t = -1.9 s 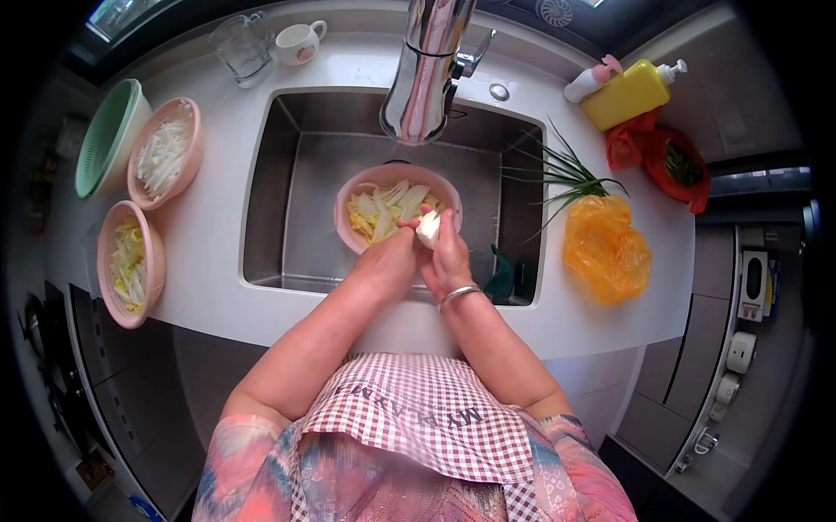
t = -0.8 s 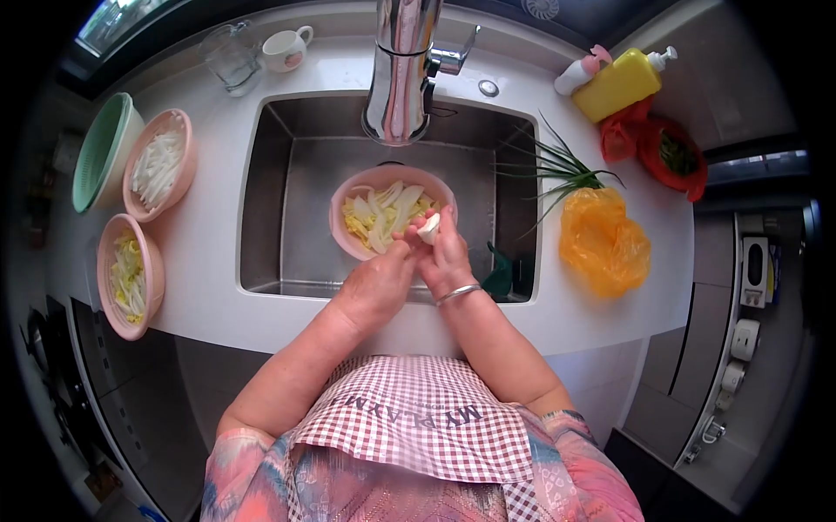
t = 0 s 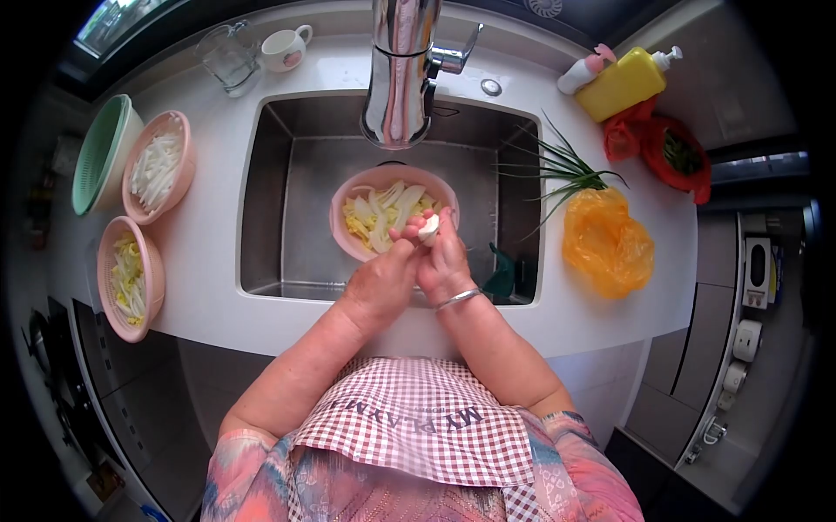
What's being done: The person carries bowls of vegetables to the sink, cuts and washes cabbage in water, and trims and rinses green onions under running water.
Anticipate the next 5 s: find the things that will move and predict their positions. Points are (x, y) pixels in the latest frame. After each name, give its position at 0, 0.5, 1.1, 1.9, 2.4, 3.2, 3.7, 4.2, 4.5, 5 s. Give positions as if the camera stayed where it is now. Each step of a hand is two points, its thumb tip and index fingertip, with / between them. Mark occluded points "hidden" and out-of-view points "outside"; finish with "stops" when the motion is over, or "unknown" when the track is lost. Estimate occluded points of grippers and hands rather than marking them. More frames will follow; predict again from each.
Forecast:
pink plastic basin: (392, 210) (392, 210) (392, 210) (392, 210) (392, 210) (366, 230) (341, 235) stops
small paring knife: hidden hidden hidden (378, 215) (368, 202) (296, 212) (285, 252) (284, 242) stops
white cabbage core piece: (428, 230) (425, 235) (408, 233) (399, 221) (380, 206) hidden hidden hidden hidden hidden
left hand: (415, 259)/(410, 254) (421, 254)/(416, 247) (409, 246)/(414, 251) (398, 234)/(396, 231) (390, 225)/(379, 223) (306, 230)/(298, 219) (288, 248)/(287, 237) (280, 248)/(278, 233) (277, 248)/(274, 236) (276, 251)/(274, 239)
right hand: (449, 206)/(427, 213) (453, 213)/(422, 221) (412, 222)/(401, 208) (403, 232)/(404, 216) (408, 222)/(412, 209) (418, 231)/(418, 222) (423, 211)/(423, 206) (406, 181)/(412, 176) (407, 177)/(418, 175) (379, 182)/(391, 169)

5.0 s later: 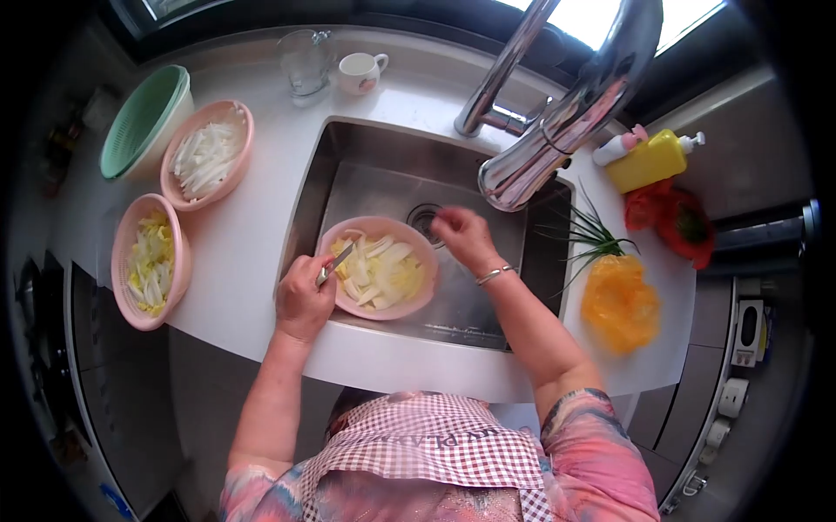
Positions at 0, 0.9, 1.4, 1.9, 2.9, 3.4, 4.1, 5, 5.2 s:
pink plastic basin: (378, 268) (377, 268) (442, 249) (446, 246) (442, 248) (449, 236) (447, 241) (442, 245) (437, 250)
small paring knife: (334, 262) (334, 263) (425, 249) (441, 185) (472, 55) (514, 66) (500, 63) stops
left hand: (330, 272)/(329, 259) (327, 271)/(325, 264) (413, 267)/(414, 242) (436, 240)/(440, 244) (453, 62)/(458, 46) (490, 63)/(499, 52) (477, 278)/(486, 247) (453, 228)/(441, 208) (468, 255)/(467, 234)
right hand: (433, 224)/(441, 213) (415, 269)/(422, 261) (481, 273)/(481, 258) (484, 282)/(482, 266) (482, 281)/(479, 265) (489, 272)/(483, 260) (488, 276)/(482, 264) (485, 276)/(478, 262) (482, 280)/(476, 265)

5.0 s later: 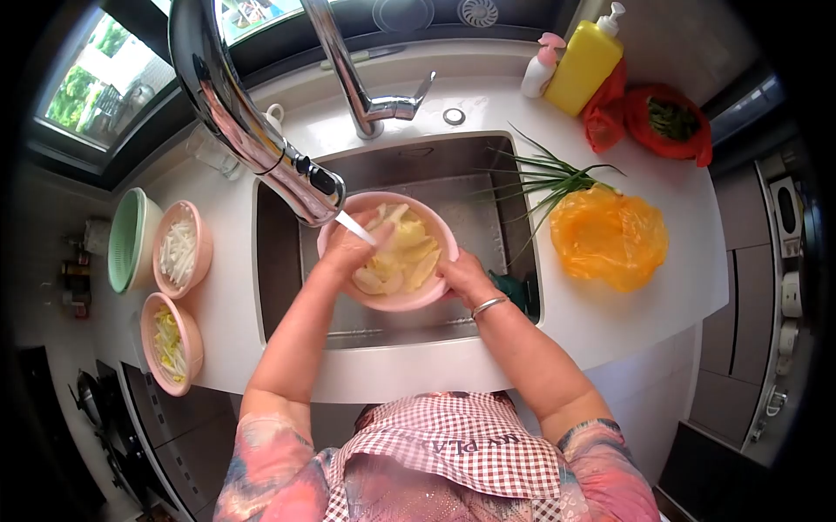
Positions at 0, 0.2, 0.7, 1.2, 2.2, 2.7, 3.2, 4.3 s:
left hand: (389, 231)/(377, 215) (417, 250)/(412, 230) (396, 268)/(396, 236) (388, 286)/(382, 247) (402, 257)/(392, 232) (380, 263)/(378, 229) (411, 278)/(399, 232) (360, 265)/(359, 258)

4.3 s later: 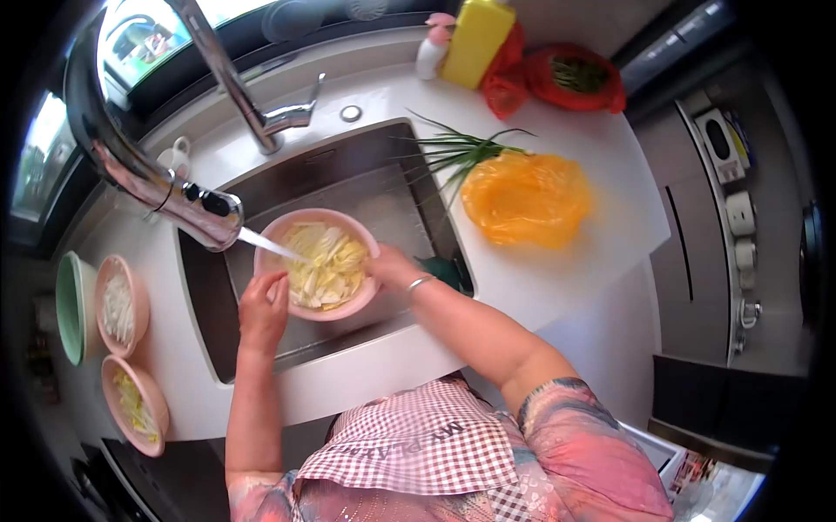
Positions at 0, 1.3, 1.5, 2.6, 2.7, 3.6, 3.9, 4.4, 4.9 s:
pink plastic basin: (317, 264) (318, 284) stops
orange plastic bag: (526, 198) (526, 198) (526, 198) (526, 198) (526, 198) (394, 304) (352, 336) (372, 366) (585, 174)
left hand: (285, 280)/(282, 274) (250, 339)/(250, 334) (251, 338)/(251, 334) (259, 333)/(260, 331) (260, 332)/(262, 331) (333, 351)/(315, 313) (319, 356)/(324, 342) (384, 375)/(385, 356) (324, 343)/(319, 320)
right hand: (365, 265)/(358, 251) (310, 287)/(306, 277) (311, 203)/(313, 182) (493, 208)/(499, 194) (555, 198)/(578, 175) (481, 295)/(483, 271) (425, 329)/(425, 309) (388, 388)/(387, 336) (618, 191)/(623, 183)

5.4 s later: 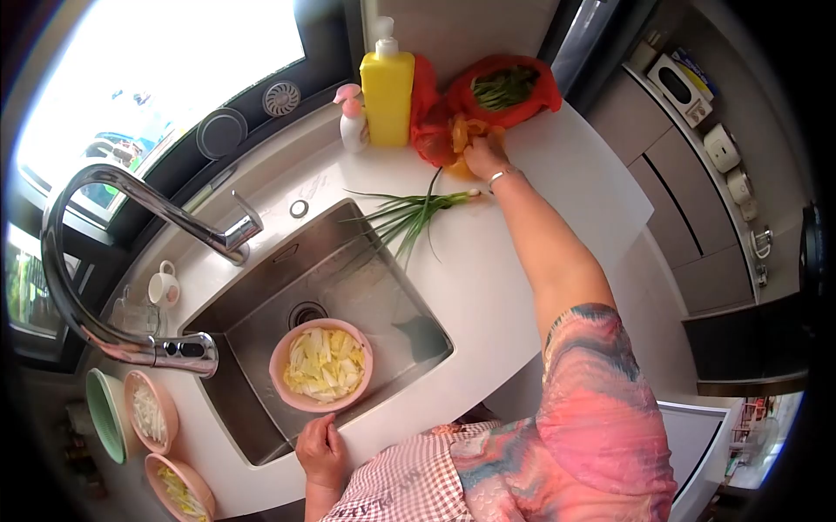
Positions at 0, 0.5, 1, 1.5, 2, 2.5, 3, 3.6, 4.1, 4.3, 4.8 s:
orange plastic bag: (468, 144) (451, 136) (463, 137) (463, 144) stops
left hand: (330, 427)/(332, 419) (329, 424)/(330, 417) (329, 426)/(331, 419) (330, 426)/(331, 418) (323, 424)/(322, 416) (331, 366)/(315, 341) (325, 378)/(321, 346) (319, 384)/(314, 356) (324, 381)/(324, 354) (335, 376)/(339, 355) (322, 372)/(322, 349)
right hand: (470, 144)/(469, 144) (449, 132)/(450, 125) (479, 137)/(484, 120) (470, 142)/(469, 138) (491, 217)/(496, 192) unknown

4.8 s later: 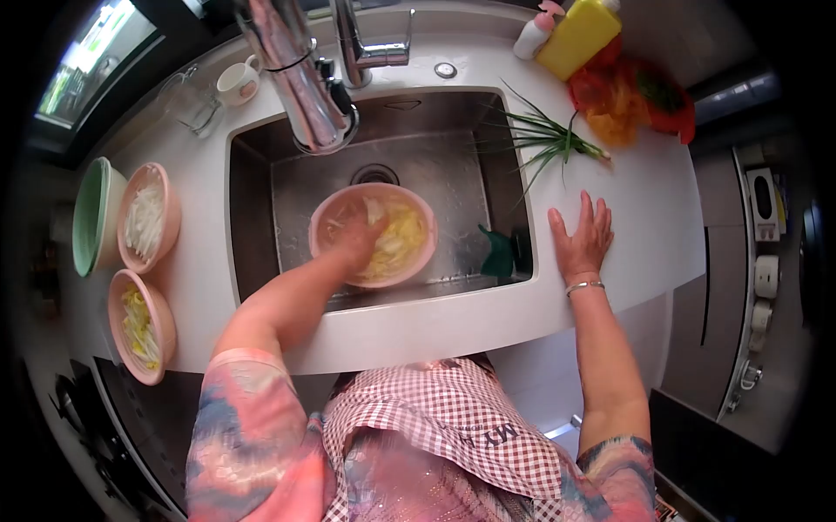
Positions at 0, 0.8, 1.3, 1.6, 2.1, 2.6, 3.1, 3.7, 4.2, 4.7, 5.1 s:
pink plastic basin: (374, 235) (374, 235) (374, 235) (374, 235) (374, 235) (374, 235) (374, 235) (369, 230) (374, 182) (409, 165) (374, 167)
pink colander with cabbage leaves: (141, 326) (141, 326) (141, 326) (141, 326) (141, 326) (141, 326) (146, 329) (208, 338) (216, 270) (306, 228) (344, 236)
left hand: (371, 242)/(383, 218) (385, 252)/(382, 221) (380, 244)/(381, 226) (393, 252)/(401, 233) (404, 227)/(406, 216) (169, 345)/(192, 331) (162, 365)/(167, 356) (214, 398)/(218, 379) (208, 331)/(211, 312) (287, 275)/(291, 258) (324, 264)/(326, 240)

